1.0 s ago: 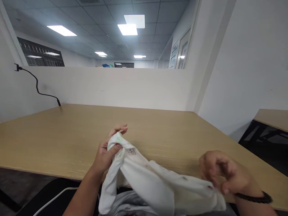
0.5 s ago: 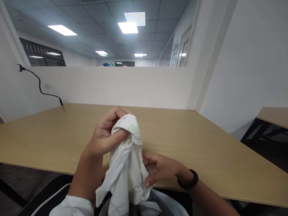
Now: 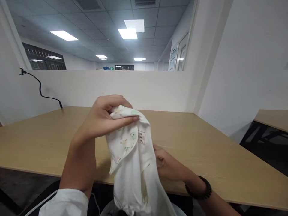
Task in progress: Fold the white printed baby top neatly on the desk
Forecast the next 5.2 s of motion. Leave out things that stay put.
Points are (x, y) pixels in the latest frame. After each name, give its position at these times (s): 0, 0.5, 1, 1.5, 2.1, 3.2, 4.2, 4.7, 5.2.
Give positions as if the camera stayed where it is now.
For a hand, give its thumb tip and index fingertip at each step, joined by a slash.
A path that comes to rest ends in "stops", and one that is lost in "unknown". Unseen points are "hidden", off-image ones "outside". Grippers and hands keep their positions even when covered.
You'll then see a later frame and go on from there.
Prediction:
white printed baby top: (135, 162) (147, 161) (150, 152) (150, 153) (150, 153) (148, 151) (147, 151) stops
left hand: (138, 118)/(132, 115) (118, 127)/(106, 132) (134, 135)/(127, 136) (117, 138)/(110, 137) (143, 139)/(144, 134) (136, 138)/(138, 132) (150, 136)/(151, 136) stops

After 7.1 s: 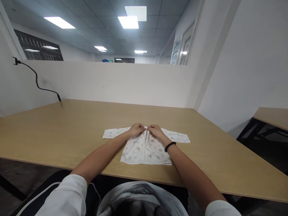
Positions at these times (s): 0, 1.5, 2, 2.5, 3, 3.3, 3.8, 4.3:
left hand: (146, 130)/(144, 131) (146, 133)/(144, 129) (145, 134)/(145, 131) (144, 133)/(146, 132) (141, 141)/(143, 139) (140, 137)/(145, 136) (143, 137)/(143, 138) (145, 137)/(142, 138)
right hand: (148, 130)/(148, 131) (147, 131)/(147, 131) (147, 133)/(146, 132) (147, 135)/(148, 134) (146, 141)/(150, 141) (149, 137)/(149, 137) stops

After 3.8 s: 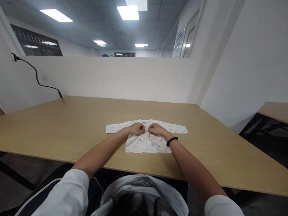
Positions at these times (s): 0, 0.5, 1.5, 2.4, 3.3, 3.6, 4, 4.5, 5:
left hand: (144, 133)/(144, 133) (146, 133)/(143, 134) (147, 132)/(142, 133) (146, 132)/(144, 131) (148, 141)/(146, 140) (148, 141)/(146, 140) (148, 139)/(146, 139) (149, 139)/(145, 137) (149, 138)/(144, 136)
right hand: (150, 132)/(150, 133) (150, 133)/(149, 134) (149, 133)/(148, 134) (149, 131)/(151, 132) (149, 140)/(151, 140) (150, 140)/(152, 141) (150, 138)/(151, 139) (150, 139)/(149, 136) (150, 138)/(150, 133)

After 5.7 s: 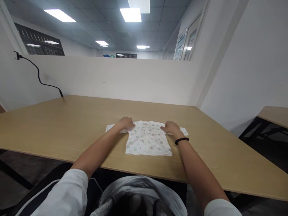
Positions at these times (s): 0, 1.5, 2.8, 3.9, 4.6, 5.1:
left hand: (135, 127)/(131, 124) (143, 134)/(145, 127) (142, 138)/(144, 126) (151, 140)/(149, 128) (148, 133)/(147, 127) (147, 133)/(146, 125)
right hand: (159, 130)/(165, 131) (147, 148)/(145, 144) (148, 133)/(150, 126) (148, 130)/(147, 125) stops

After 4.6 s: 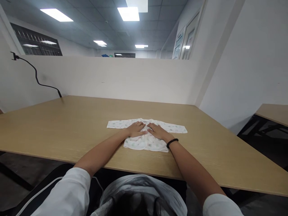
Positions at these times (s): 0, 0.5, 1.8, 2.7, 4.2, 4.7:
left hand: (147, 133)/(147, 127) (147, 132)/(146, 125) (140, 127)/(139, 122) (124, 151)/(142, 132) (128, 110)/(130, 111) (128, 108)/(130, 105)
right hand: (148, 130)/(147, 127) (148, 130)/(147, 125) (151, 129)/(152, 123) (167, 155)/(152, 131) (146, 121)/(149, 110) (140, 107)/(137, 108)

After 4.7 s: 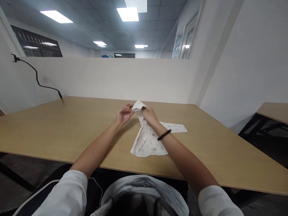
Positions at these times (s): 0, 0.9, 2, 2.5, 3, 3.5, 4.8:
left hand: (128, 109)/(130, 106) (123, 121)/(122, 121) (148, 136)/(148, 127) (152, 149)/(158, 138) (119, 123)/(116, 122) (117, 121)/(116, 120) (125, 111)/(123, 111)
right hand: (140, 107)/(137, 108) (179, 118)/(175, 117) (151, 127)/(150, 123) (158, 127)/(159, 123) (182, 128)/(192, 129) unknown

